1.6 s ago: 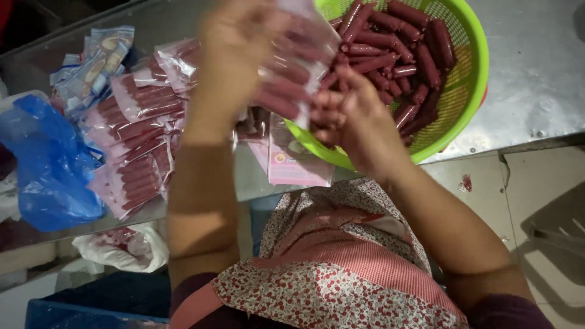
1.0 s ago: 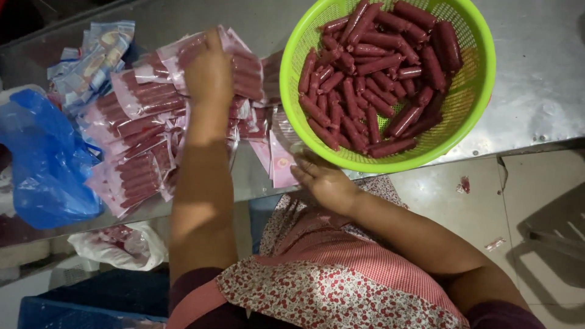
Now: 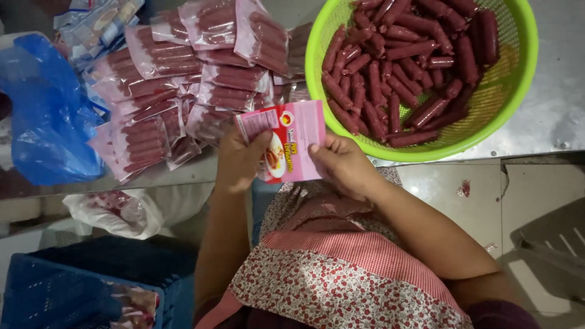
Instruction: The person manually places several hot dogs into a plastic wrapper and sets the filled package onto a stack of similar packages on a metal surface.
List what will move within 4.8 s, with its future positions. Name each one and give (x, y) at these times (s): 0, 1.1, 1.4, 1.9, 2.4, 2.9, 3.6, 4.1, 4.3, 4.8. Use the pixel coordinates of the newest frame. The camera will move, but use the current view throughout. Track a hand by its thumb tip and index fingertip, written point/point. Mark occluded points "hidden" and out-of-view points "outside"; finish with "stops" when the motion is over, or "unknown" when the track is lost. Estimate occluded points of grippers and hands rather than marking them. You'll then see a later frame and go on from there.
pink plastic wrapper: (283, 142) (519, 52) (530, 51) (543, 52) (534, 53) (526, 49) (513, 46) (451, 52) (437, 58) (440, 76)
bunch of red hot dogs: hidden hidden hidden hidden hidden (419, 130) (428, 122) (396, 101) (391, 101) (378, 91)
left hand: (274, 133)/(273, 137) (448, 103)/(446, 87) (434, 126)/(431, 97) (443, 104)/(438, 95) (414, 134)/(435, 102) (417, 144)/(428, 122) (411, 141)/(432, 119) (404, 91)/(421, 73) (401, 93)/(415, 74) (412, 68)/(427, 67)
right hand: (301, 142)/(301, 147) (566, 35)/(563, 36) (556, 42)/(555, 36) (553, 44)/(552, 41) (550, 46)/(550, 39) (546, 47)/(544, 40) (544, 36)/(546, 24) (459, 40)/(443, 31) (436, 41)/(426, 25) (434, 51)/(425, 44)

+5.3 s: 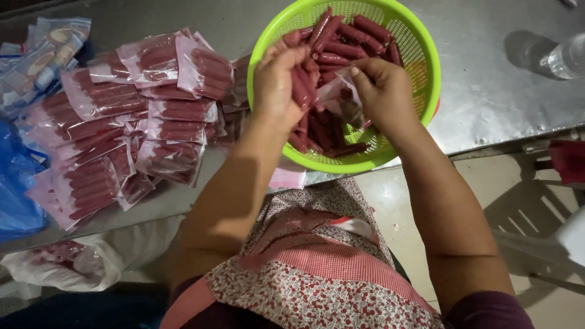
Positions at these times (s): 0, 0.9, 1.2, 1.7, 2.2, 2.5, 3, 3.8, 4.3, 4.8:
pink plastic wrapper: (340, 96) (345, 105) (336, 86) (372, 72) (385, 67) (371, 84) (350, 89) (349, 101) (351, 99) (349, 105)
bunch of red hot dogs: (303, 89) (338, 109) (332, 116) (360, 96) (379, 88) (368, 100) (344, 116) (343, 120) (345, 118) (345, 123)
single red hot dog: hidden hidden hidden hidden hidden (310, 112) (308, 82) (353, 95) (357, 96) (357, 80)
left hand: (304, 52)/(298, 39) (333, 95)/(339, 82) (320, 99)/(335, 83) (380, 26)/(391, 17) (314, 127)/(316, 111) (320, 129)/(323, 106) (304, 92)/(287, 67) (318, 117)/(311, 112) (310, 136)/(303, 130) (309, 148)/(307, 138)
right hand: (353, 71)/(345, 68) (355, 68)/(349, 71) (332, 98)/(328, 78) (397, 83)/(364, 75) (427, 78)/(393, 59) (429, 70)/(361, 70) (390, 86)/(349, 80) (376, 89)/(349, 96) (398, 76)/(338, 86) (393, 78)/(342, 86)

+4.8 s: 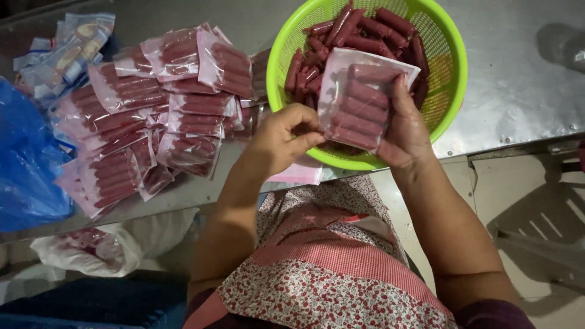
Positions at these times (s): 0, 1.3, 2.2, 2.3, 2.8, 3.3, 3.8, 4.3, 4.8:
pink plastic wrapper: (364, 99) (217, 133) (161, 138) stops
pink plastic wrapper: (298, 170) (298, 170) (267, 144) (267, 143) (261, 147) (261, 146) (264, 170) (462, 76) (429, 71)
bunch of red hot dogs: (359, 117) (219, 144) (164, 145) stops
single red hot dog: (373, 73) (219, 111) (157, 122) stops
left hand: (322, 142)/(320, 132) (193, 127)/(193, 126) (168, 140)/(139, 131) (171, 141)/(136, 130) (192, 146)/(170, 136) (239, 159)/(233, 153) (224, 156)/(221, 149) (309, 107)/(315, 87) (431, 82)/(422, 76)
right hand: (410, 70)/(357, 79) (284, 186)/(278, 149) (283, 168)/(279, 167) (284, 166)/(281, 168) (272, 177)/(268, 166) (283, 175)/(277, 165) (260, 182)/(267, 178) (463, 71)/(471, 79) (438, 55)/(424, 71)

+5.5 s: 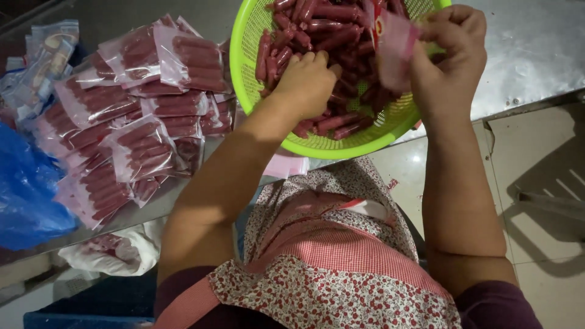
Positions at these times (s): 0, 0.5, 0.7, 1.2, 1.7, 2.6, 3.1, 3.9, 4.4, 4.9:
pink plastic wrapper: (393, 46) (400, 50) (401, 45) (399, 47) (391, 57) (370, 64) (356, 64) (348, 80) (320, 85) (304, 68)
bunch of red hot dogs: hidden (361, 101) (366, 116) (315, 46) (295, 30) (301, 74) (318, 97) (326, 77) (312, 96) (301, 87)
left hand: (317, 98)/(333, 78) (353, 116)/(350, 121) (351, 126)/(357, 121) (314, 71)/(319, 36) (269, 42)/(277, 14) (316, 66)/(307, 44) (325, 104)/(334, 82) (337, 89)/(336, 61) (296, 89)/(318, 63) (276, 72)/(289, 11)
right hand: (416, 36)/(414, 36) (435, 28)/(438, 19) (434, 27)/(438, 19) (431, 28)/(436, 18) (417, 37)/(418, 27) (376, 50)/(373, 39) (346, 63)/(341, 52) (344, 54)/(337, 52) (341, 66)/(327, 60) (319, 101)/(309, 76)

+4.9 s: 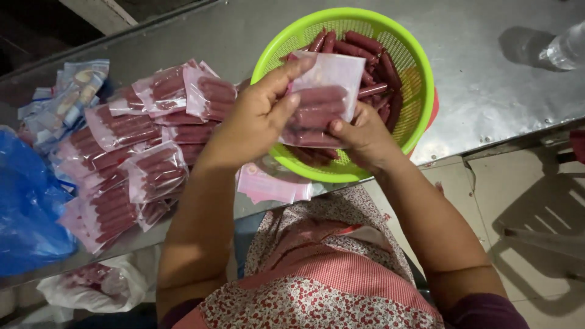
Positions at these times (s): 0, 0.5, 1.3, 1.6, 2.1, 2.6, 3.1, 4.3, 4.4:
pink plastic wrapper: (319, 101) (314, 113) (319, 117) (223, 72) (139, 139) (141, 132) (147, 135) (144, 131) (144, 131)
pink plastic wrapper: (274, 181) (274, 181) (274, 181) (274, 181) (274, 181) (274, 181) (274, 181) (249, 186) (245, 183)
bunch of red hot dogs: (316, 115) (316, 123) (316, 129) (223, 81) (150, 141) (149, 135) stops
left hand: (299, 102)/(312, 58) (293, 95)/(300, 61) (308, 92)/(310, 94) (195, 49)/(198, 51) (108, 129)/(112, 131) (119, 126)/(111, 116) (110, 121)/(106, 109) (220, 178)/(214, 171) (247, 193)/(236, 183)
right hand: (330, 127)/(320, 109) (324, 124)/(315, 108) (346, 99)/(318, 100) (287, 152)/(276, 148) (176, 304)/(159, 307) (185, 276)/(173, 270) (226, 273)/(202, 274) (244, 198)/(251, 189) (242, 190)/(251, 182)

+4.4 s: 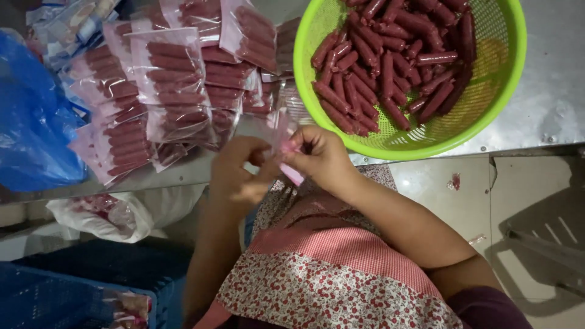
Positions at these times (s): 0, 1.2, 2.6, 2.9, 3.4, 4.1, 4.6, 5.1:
pink plastic wrapper: (287, 151) (443, 98) (422, 82) (430, 77) (440, 72) (443, 64) (442, 61) (422, 72)
bunch of red hot dogs: hidden hidden (371, 46) (389, 80) (398, 84) (404, 75) (417, 61) (402, 91)
left hand: (278, 159)/(268, 146) (413, 47)/(407, 13) (370, 57)/(388, 13) (390, 82)/(408, 52) (395, 91)/(413, 59) (404, 86)/(413, 58) (411, 73)/(424, 47) (397, 63)/(427, 41)
right hand: (273, 154)/(284, 147) (462, 86)/(461, 79) (437, 70)/(437, 50) (430, 64)/(426, 49) (443, 63)/(434, 48) (452, 56)/(442, 45) (445, 61)/(439, 47) (480, 57)/(504, 18)

